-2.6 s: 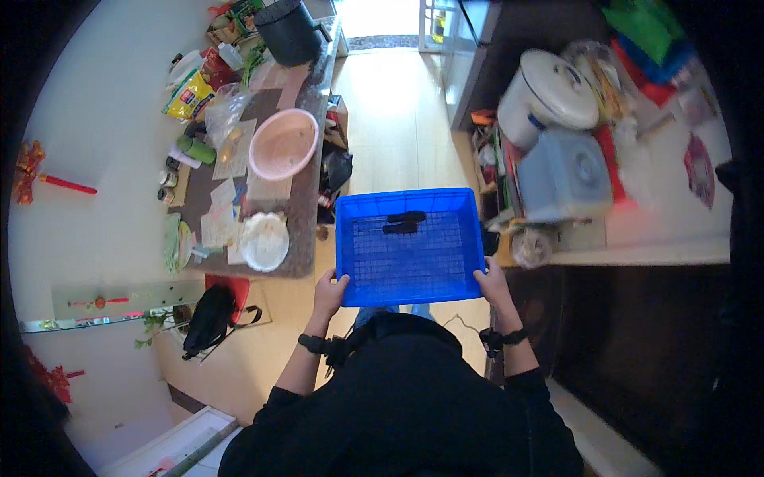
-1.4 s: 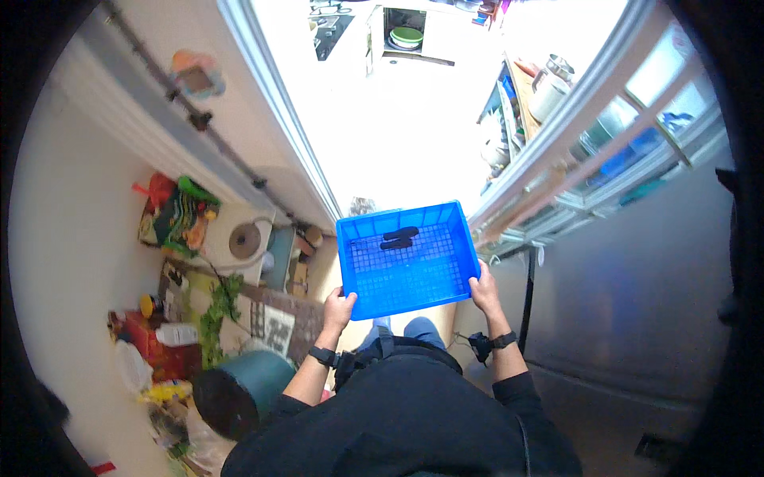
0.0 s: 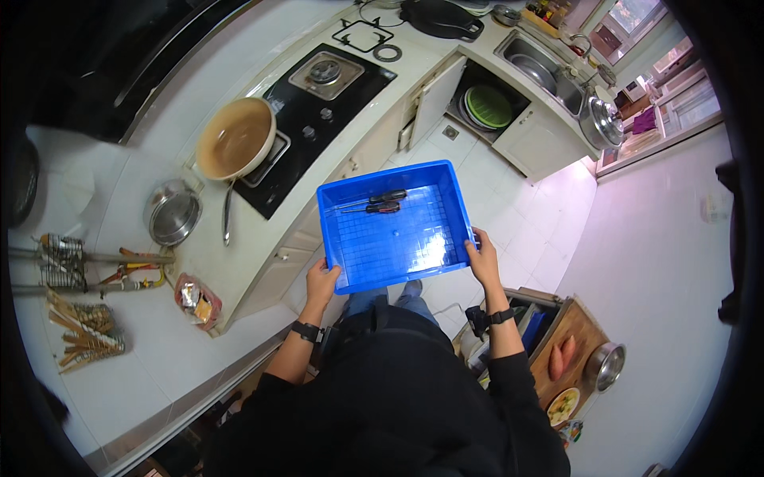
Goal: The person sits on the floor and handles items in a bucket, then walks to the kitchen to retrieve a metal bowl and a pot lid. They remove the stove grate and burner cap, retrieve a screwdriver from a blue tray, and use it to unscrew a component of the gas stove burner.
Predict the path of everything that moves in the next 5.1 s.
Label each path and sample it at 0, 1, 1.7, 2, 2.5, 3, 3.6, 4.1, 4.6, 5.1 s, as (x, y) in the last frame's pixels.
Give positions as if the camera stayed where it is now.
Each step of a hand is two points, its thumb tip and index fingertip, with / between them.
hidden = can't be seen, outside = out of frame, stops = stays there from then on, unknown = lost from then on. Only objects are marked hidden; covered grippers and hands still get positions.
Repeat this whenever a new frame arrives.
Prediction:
blue plastic tray: (396, 227) (451, 34) (448, 2) stops
black and red screwdriver: (380, 209) (380, 209) (380, 209) (447, 8) outside (373, 27) (345, 46) (339, 52) (342, 58) (337, 52)
left hand: (337, 265)/(334, 258) (409, 32)/(402, 33) outside (427, 30)/(423, 29) (415, 46)/(412, 48) (379, 70)/(379, 72) (379, 80)/(379, 82) (374, 87)/(374, 88) (368, 81)/(368, 83) (362, 84)/(361, 85)
right hand: (467, 241)/(472, 228) (496, 52)/(497, 46) (475, 8)/(477, 0) (452, 14)/(448, 9) outside (383, 25)/(379, 25) (346, 44)/(348, 42) (341, 51)/(341, 47) (353, 60)/(343, 56) (342, 53)/(338, 50)

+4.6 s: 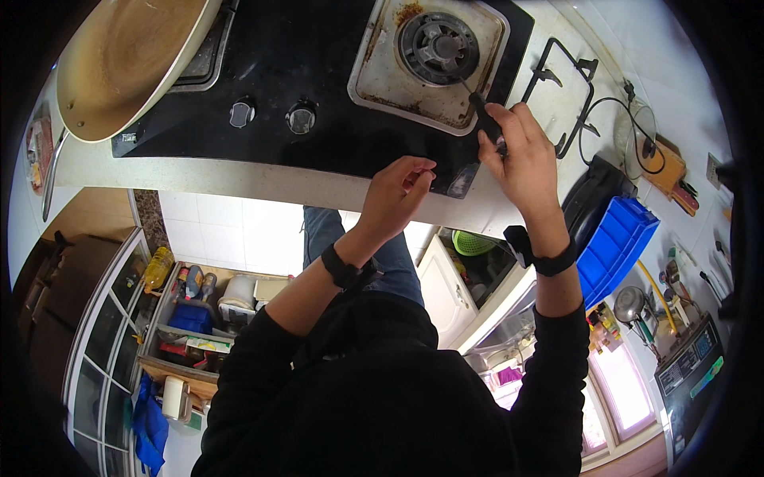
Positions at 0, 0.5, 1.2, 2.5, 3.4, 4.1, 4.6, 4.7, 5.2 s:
black and red screwdriver: (483, 116) (502, 99) (502, 80) (608, 314) (610, 266) (610, 266) hidden hidden hidden
black and red screwdriver: (617, 238) (617, 238) (617, 238) (617, 238) (614, 226) (596, 279) (531, 146) (534, 138) (527, 118)
left hand: (429, 175)/(432, 166) (418, 165)/(421, 154) (402, 144)/(406, 134) (508, 243)/(513, 236) (548, 267)/(546, 257) (536, 206)/(540, 209) (484, 99)/(494, 109) (487, 94)/(497, 105) (477, 84)/(491, 94)
right hand: (482, 138)/(491, 112) (502, 113)/(512, 96) (507, 71)/(524, 85) (589, 310)/(597, 306) (600, 232)/(602, 228) (587, 289)/(600, 266) (526, 160)/(548, 150) (532, 149)/(554, 140) (527, 126)/(549, 117)

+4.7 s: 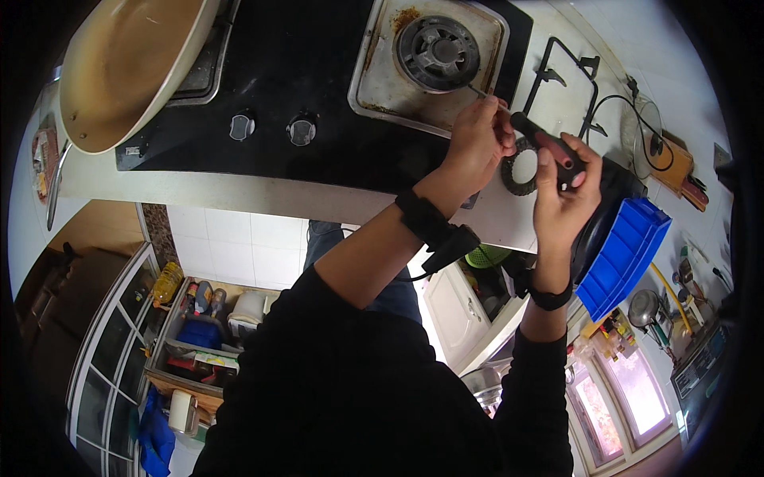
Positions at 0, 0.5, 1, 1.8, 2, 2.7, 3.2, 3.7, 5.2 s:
black and red screwdriver: (541, 140) (537, 122) (539, 124) (540, 123) (538, 124) (539, 126) (541, 111) (538, 97) (522, 98)
left hand: (490, 98)/(501, 108) (479, 88)/(494, 98) (481, 89)/(498, 98) (480, 89)/(496, 97) (481, 89)/(497, 98) (483, 91)/(498, 100) (484, 89)/(499, 100) (460, 114)/(472, 124) (501, 82)/(514, 100)
right hand: (539, 151)/(561, 141) (533, 127)/(554, 116) (535, 131)/(556, 119) (538, 126)/(557, 120) (537, 126)/(556, 122) (539, 129)/(558, 126) (541, 105)/(565, 118) (528, 100)/(530, 84) (528, 107)/(531, 109)

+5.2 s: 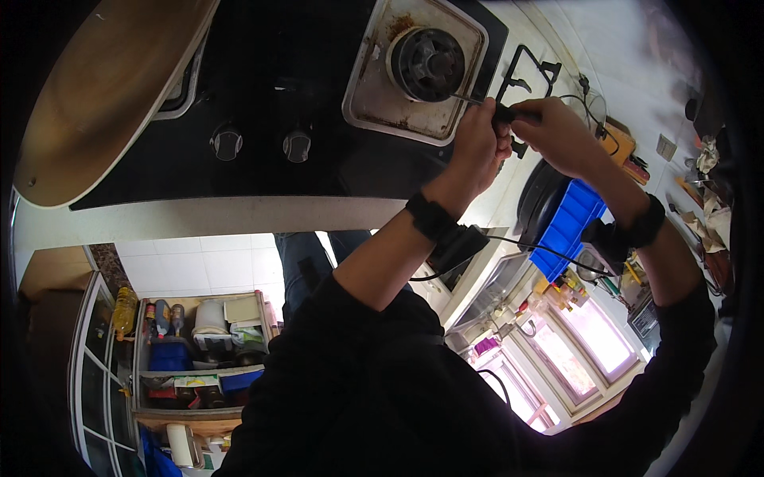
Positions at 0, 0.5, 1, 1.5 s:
black and red screwdriver: (504, 113) (507, 116) (515, 128) (516, 115)
left hand: (486, 98)/(499, 116) (488, 100)/(499, 116) (505, 109)/(508, 127) (503, 102)/(505, 121)
right hand: (514, 127)/(511, 123) (519, 127)/(517, 119) (514, 135)/(512, 143) (514, 122)/(523, 123)

